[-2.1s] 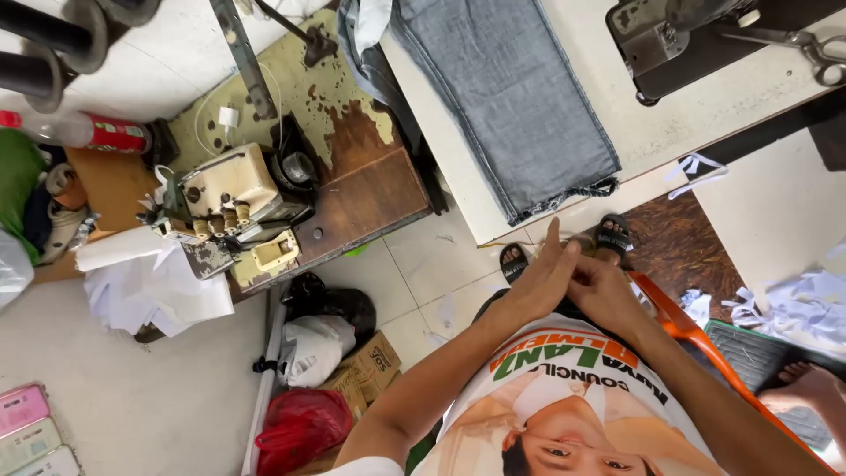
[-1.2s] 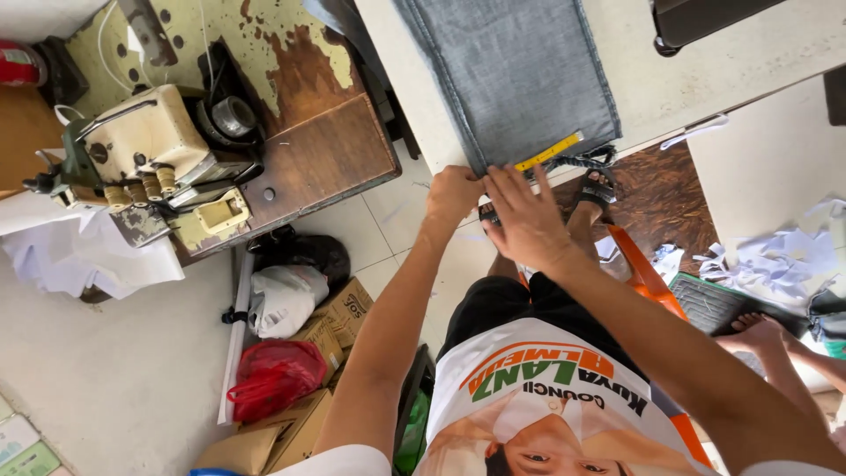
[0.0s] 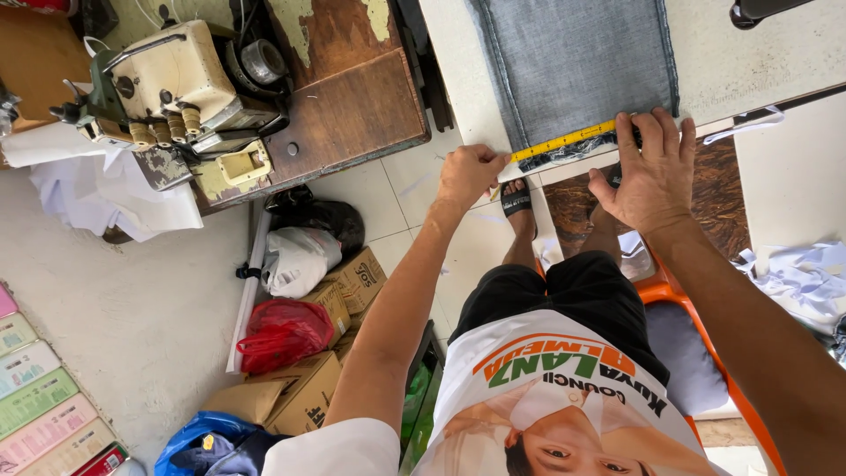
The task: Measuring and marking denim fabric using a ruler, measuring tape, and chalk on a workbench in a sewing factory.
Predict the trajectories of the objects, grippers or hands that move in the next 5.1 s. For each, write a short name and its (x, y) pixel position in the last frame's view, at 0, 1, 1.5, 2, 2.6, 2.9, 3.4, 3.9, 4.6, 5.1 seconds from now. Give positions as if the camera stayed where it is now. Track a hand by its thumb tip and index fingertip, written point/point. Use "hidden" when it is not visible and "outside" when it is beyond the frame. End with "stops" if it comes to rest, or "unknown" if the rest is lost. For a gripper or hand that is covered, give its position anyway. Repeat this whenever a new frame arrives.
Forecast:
yellow measuring tape: (564, 140) (549, 136) (679, 95) (630, 87) (546, 136) (534, 141) (527, 145) (540, 118) (602, 89) outside
red-orange tailor's chalk: hidden hidden outside outside (663, 99) (658, 101) (652, 110) (655, 112) outside outside
left hand: (507, 156)/(500, 173) (625, 150)/(634, 118) (623, 143)/(635, 115) (628, 129)/(636, 98) (621, 148)/(633, 113) (625, 148)/(631, 114) (621, 124)/(609, 122) (616, 71)/(627, 61) (608, 98)/(617, 99) outside/(640, 6)
right hand: (595, 169)/(622, 117) (612, 167)/(622, 121) outside unknown

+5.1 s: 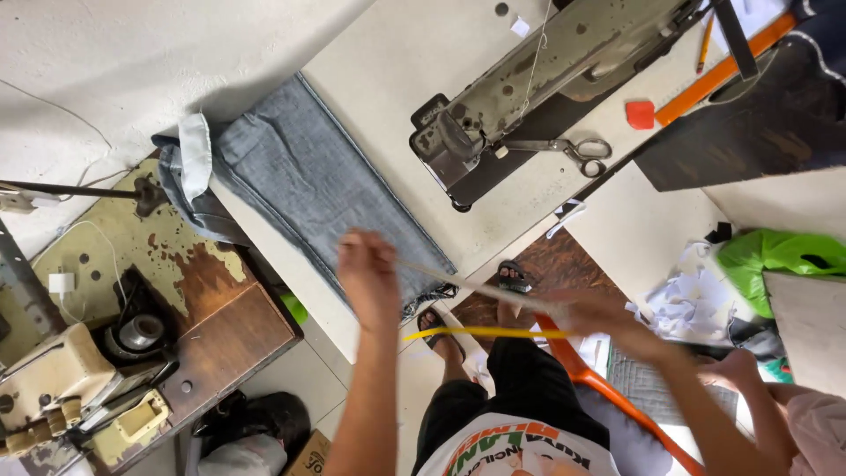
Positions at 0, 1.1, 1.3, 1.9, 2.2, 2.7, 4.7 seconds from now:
blue-gray denim jeans: (317, 185) (317, 185) (331, 231) (326, 226) (323, 226) (319, 188) (323, 213)
yellow measuring tape: (489, 331) (581, 201) (588, 190) (608, 159) (618, 145) (646, 103) (646, 103)
left hand: (367, 241)/(369, 246) (445, 305)/(457, 323) (452, 282)/(465, 295) (409, 300)/(422, 310) (421, 294)/(431, 305) (401, 261)/(396, 245) (449, 277)/(426, 237)
right hand: (570, 305)/(554, 302) (701, 356)/(665, 363) (575, 244)/(573, 241) (440, 252)/(444, 257) (446, 249)/(455, 256) (455, 260)/(457, 256) unknown

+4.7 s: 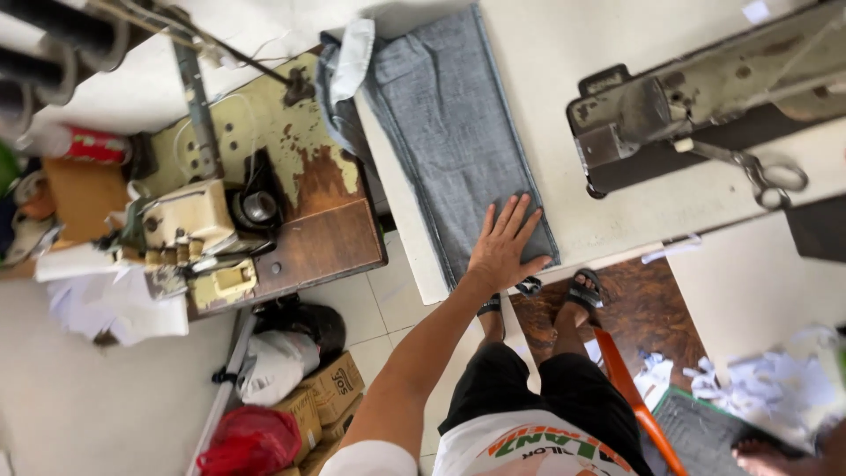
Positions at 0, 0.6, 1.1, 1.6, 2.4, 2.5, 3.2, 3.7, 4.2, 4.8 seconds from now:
red-orange tailor's chalk: outside outside outside (773, 195) (556, 261) (553, 261) (547, 271) (544, 275) (546, 279) (490, 66)
long black ruler: hidden (555, 195) (536, 191) (536, 179) (511, 179) (511, 180) (506, 176) (502, 168) (500, 178) (499, 170)
left hand: (549, 258)/(540, 210) (514, 300)/(523, 274) (520, 299)/(524, 275) (547, 244)/(520, 240) (538, 247)/(518, 191) (538, 246)/(518, 186) (532, 230)/(514, 167) (528, 237)/(511, 171) (522, 243)/(508, 181) (519, 233)/(508, 175)

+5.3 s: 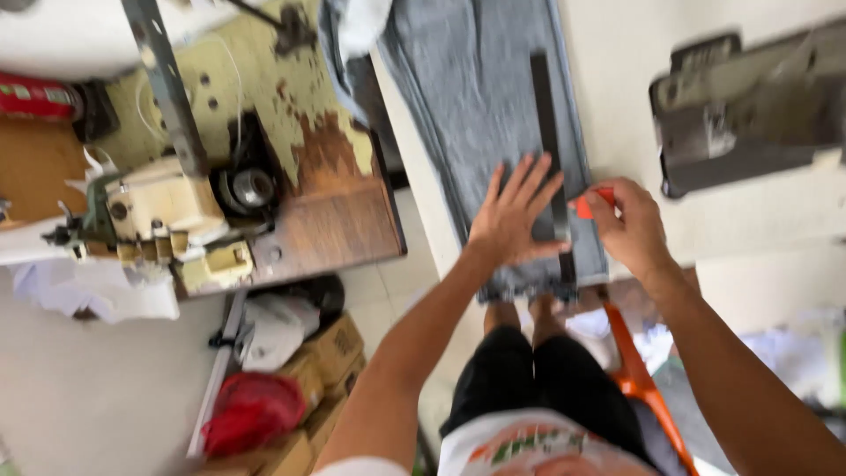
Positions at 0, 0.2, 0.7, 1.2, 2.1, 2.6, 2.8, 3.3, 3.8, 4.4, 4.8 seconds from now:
blue-gray denim jeans: (482, 119) (482, 119) (482, 119) (482, 119) (482, 119) (482, 119) (482, 119) (476, 148) (474, 131) (460, 110) (460, 110)
red-orange tailor's chalk: (592, 202) (612, 308) (632, 305) (587, 282) (566, 151) (582, 291) (599, 336) (594, 334) (580, 364) (611, 283) (577, 226)
long black ruler: (553, 165) (555, 184) (563, 201) (555, 174) (544, 162) (552, 187) (553, 186) (554, 248) (561, 197) (554, 146) (556, 131)
left hand: (570, 250)/(561, 178) (573, 251)/(560, 176) (573, 253)/(561, 181) (569, 254)/(560, 178) (564, 251)/(553, 174) (567, 254)/(551, 178) (563, 249)/(554, 183) (569, 299)/(561, 234) (563, 255)/(567, 188) (557, 217)/(556, 149) (558, 214)/(559, 141)
right hand: (592, 198)/(587, 203) (608, 296)/(604, 297) (620, 298)/(620, 289) (577, 282)/(590, 277) (559, 162)/(572, 167) (582, 305)/(587, 319) (594, 340)/(604, 359) (585, 318)/(583, 324) (575, 357)/(580, 370) (596, 293)/(607, 288) (561, 235)/(577, 248)

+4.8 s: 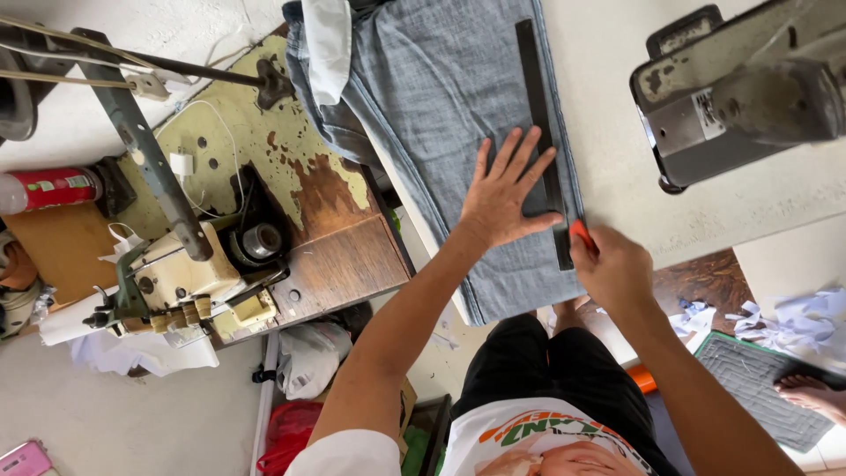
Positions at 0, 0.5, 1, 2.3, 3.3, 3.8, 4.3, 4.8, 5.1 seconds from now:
blue-gray denim jeans: (449, 119) (449, 119) (449, 119) (437, 155) (470, 211) (508, 248) (559, 353) (410, 417) (422, 309)
red-orange tailor's chalk: (582, 237) (565, 147) (571, 217) outside outside stops
long black ruler: (545, 145) (558, 165) (555, 159) outside outside stops
left hand: (563, 221)/(553, 148) (561, 221)/(548, 143) (561, 225)/(546, 147) (518, 265)/(501, 266) (590, 284)/(590, 246) (444, 175)/(416, 139) (303, 307)/(314, 269) outside (145, 372)/(158, 364)
right hand: (570, 240)/(589, 250) (558, 149)/(569, 165) (568, 218)/(587, 244) outside (563, 210)/(599, 159) outside outside (666, 449)/(654, 421) (651, 403)/(641, 382)

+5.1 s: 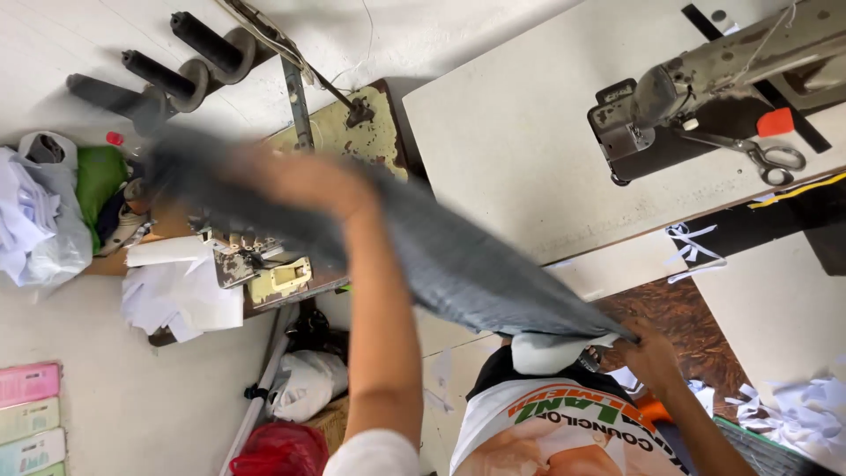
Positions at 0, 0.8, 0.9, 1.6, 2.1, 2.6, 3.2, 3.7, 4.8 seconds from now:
blue-gray denim jeans: (436, 258) (485, 213) (483, 213) (485, 204) (485, 205) (476, 213) (541, 245) (459, 203) (533, 210)
left hand: (285, 160)/(281, 177) (492, 150)/(496, 137) (492, 149)/(494, 143) (488, 135)/(489, 132) (493, 106)/(485, 106) (367, 25)/(361, 64) (369, 194)/(376, 193) (385, 48)/(388, 61) (530, 135)/(519, 109)
right hand: (618, 341)/(611, 330) (528, 249)/(534, 238) (526, 238)/(534, 232) (496, 151)/(492, 160) (514, 174)/(508, 173) (578, 270)/(579, 267) (681, 344)/(667, 322) (570, 303)/(564, 306) (616, 297)/(616, 303)

